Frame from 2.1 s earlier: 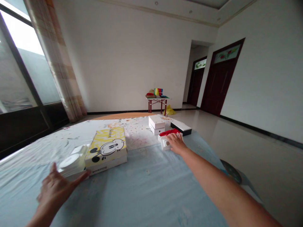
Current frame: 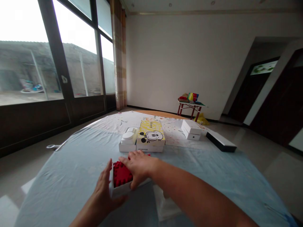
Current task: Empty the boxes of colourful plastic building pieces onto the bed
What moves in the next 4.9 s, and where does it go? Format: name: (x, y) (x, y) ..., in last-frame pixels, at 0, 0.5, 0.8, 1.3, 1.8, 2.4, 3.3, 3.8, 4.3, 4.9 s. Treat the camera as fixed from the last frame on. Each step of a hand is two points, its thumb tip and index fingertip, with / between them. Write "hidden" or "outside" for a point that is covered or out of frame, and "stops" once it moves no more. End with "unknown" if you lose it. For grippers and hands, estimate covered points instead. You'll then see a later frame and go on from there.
white plastic insert with brown patches: (166, 203) (166, 203) (166, 203) (166, 203) (166, 203) (166, 203) (166, 203) (172, 199) (177, 195) (133, 149)
shallow white box for red pieces: (128, 180) (110, 181) (102, 181) (93, 167) (105, 159) (110, 158) (108, 146) (111, 146) (89, 147) (89, 147)
red building pieces: (123, 173) (109, 176) (102, 176) (94, 164) (111, 165) (124, 176) (130, 177) stops
left hand: (122, 191)/(110, 161) (97, 194)/(89, 165) (86, 195)/(80, 167) (84, 179)/(72, 155) (95, 179)/(102, 162) (110, 171)/(102, 157) (104, 162)/(94, 145) (99, 149)/(98, 150) (81, 143)/(80, 145) (137, 169)/(132, 143)
right hand: (131, 192)/(118, 160) (117, 150)/(112, 141) (125, 144)/(121, 144) (130, 150)/(126, 139) (143, 159)/(140, 148) (168, 170)/(165, 159) (171, 171)/(168, 160) (180, 216)/(164, 181) (180, 200)/(170, 187) (133, 145)/(130, 143)

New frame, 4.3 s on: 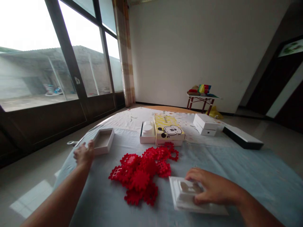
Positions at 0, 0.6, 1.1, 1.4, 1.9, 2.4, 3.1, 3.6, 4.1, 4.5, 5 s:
white plastic insert with brown patches: (194, 194) (145, 146) (108, 129) (101, 135) (101, 139) stops
shallow white box for blue pieces: (147, 138) (147, 138) (147, 138) (147, 138) (147, 138) (150, 134) (148, 130) (142, 137) (156, 153) (162, 174) (156, 173)
white moulded insert with round bump: (148, 129) (148, 129) (148, 129) (148, 129) (148, 129) (147, 128) (143, 126) (134, 130) (147, 142) (160, 159) (160, 152)
blue building pieces: hidden hidden hidden hidden hidden hidden (151, 127) (144, 132) (154, 148) (159, 175) (151, 171)
left hand: (95, 140)/(94, 141) (151, 167)/(143, 140) (112, 140)/(100, 131) (106, 137)/(90, 133) (128, 140)/(126, 132) (154, 135)/(142, 130) (150, 134)/(135, 126) (136, 142)/(125, 128) (138, 160)/(132, 139) (146, 187)/(144, 149) (146, 183)/(139, 144)
right hand: (199, 202)/(187, 186) (145, 143)/(142, 140) (163, 150)/(163, 146) (167, 148)/(166, 146) (175, 143)/(173, 143) (173, 144)/(171, 143) (172, 144)/(169, 144) (171, 143)/(169, 142) (173, 150)/(173, 131) (175, 170)/(167, 142) (176, 161)/(172, 135)

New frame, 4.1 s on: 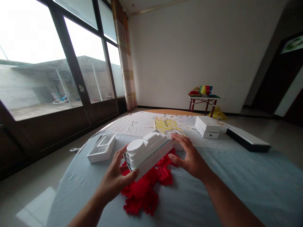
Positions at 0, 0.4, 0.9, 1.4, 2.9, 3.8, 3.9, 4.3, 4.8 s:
shallow white box for blue pieces: (152, 160) (157, 182) (151, 182) (142, 167) (138, 144) (125, 140) (122, 141) (117, 147) (117, 147)
white moulded insert with round bump: (146, 148) (156, 166) (157, 159) (188, 145) (188, 150) (180, 151) (180, 152) (177, 157) (172, 154)
blue building pieces: (152, 154) (158, 182) (150, 178) (143, 164) (175, 191) stops
left hand: (136, 167)/(130, 145) (144, 195)/(142, 155) (144, 191)/(137, 150) (131, 184)/(120, 149) (126, 161)/(134, 148) (133, 146)/(119, 140) (129, 148)/(115, 142) (151, 148)/(146, 138) (189, 182)/(173, 152)
right hand: (171, 156)/(171, 137) (173, 178)/(165, 148) (174, 168)/(170, 140) (197, 151)/(194, 139) (195, 156)/(193, 144) (188, 160)/(187, 148) (188, 160)/(186, 148) (186, 159)/(180, 150) (180, 164)/(172, 152)

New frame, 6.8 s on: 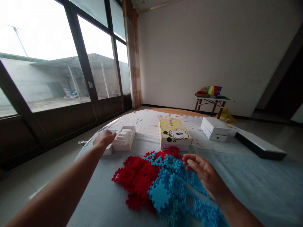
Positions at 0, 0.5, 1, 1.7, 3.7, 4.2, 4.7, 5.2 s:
red building pieces: (135, 180) (135, 180) (135, 180) (135, 180) (135, 180) (135, 180) (146, 175) (156, 197)
yellow Mickey Mouse lid: (175, 131) (175, 131) (184, 131) (194, 131) (243, 161) stops
white cardboard shoebox: (176, 146) (176, 146) (176, 146) (176, 146) (177, 140) (193, 146) (188, 140) (181, 142)
grey building pieces: hidden hidden hidden (172, 129) (177, 138) (192, 143) (184, 143) (174, 155)
right hand: (189, 161)/(184, 158) (196, 158)/(195, 154) unknown

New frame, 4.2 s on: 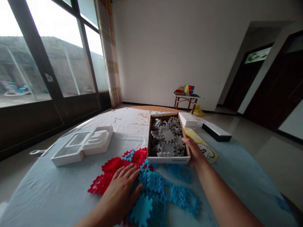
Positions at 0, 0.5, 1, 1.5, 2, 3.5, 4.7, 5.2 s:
red building pieces: (110, 175) (117, 175) (126, 194) stops
yellow Mickey Mouse lid: (201, 146) (201, 146) (201, 146) (201, 146) (201, 146) (201, 146) (201, 146) (192, 147)
white cardboard shoebox: (168, 139) (163, 135) (156, 137) (157, 132) (162, 125) (165, 117) hidden (124, 120)
grey building pieces: (167, 137) (159, 139) (149, 152) (148, 164) (143, 173) stops
left hand: (142, 186)/(144, 170) (159, 207)/(162, 178) (128, 158)/(129, 151) (128, 159)/(129, 152) (133, 164)/(132, 152) (138, 176)/(141, 160) unknown
right hand: (183, 138)/(179, 135) (175, 146)/(183, 126) (168, 154)/(175, 128) (170, 157)/(175, 128) (177, 153)/(182, 124) (180, 149)/(191, 120) (186, 138)/(187, 129) (202, 147)/(207, 146)

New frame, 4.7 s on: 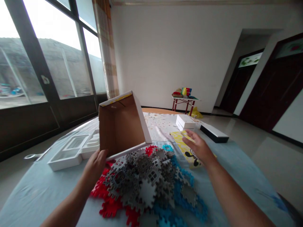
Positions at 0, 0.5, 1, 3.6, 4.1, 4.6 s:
yellow Mickey Mouse lid: (188, 150) (191, 149) (193, 149) (130, 122) stops
white cardboard shoebox: hidden (124, 122) (127, 124) (127, 132) stops
tall white box with lid: (186, 123) (186, 123) (186, 123) (187, 121) (188, 126) (188, 148)
right hand: (185, 139)/(186, 131) (200, 148)/(206, 147) (203, 152)/(203, 154) (184, 129)/(200, 126) (185, 134)/(201, 128) (191, 165)/(209, 148)

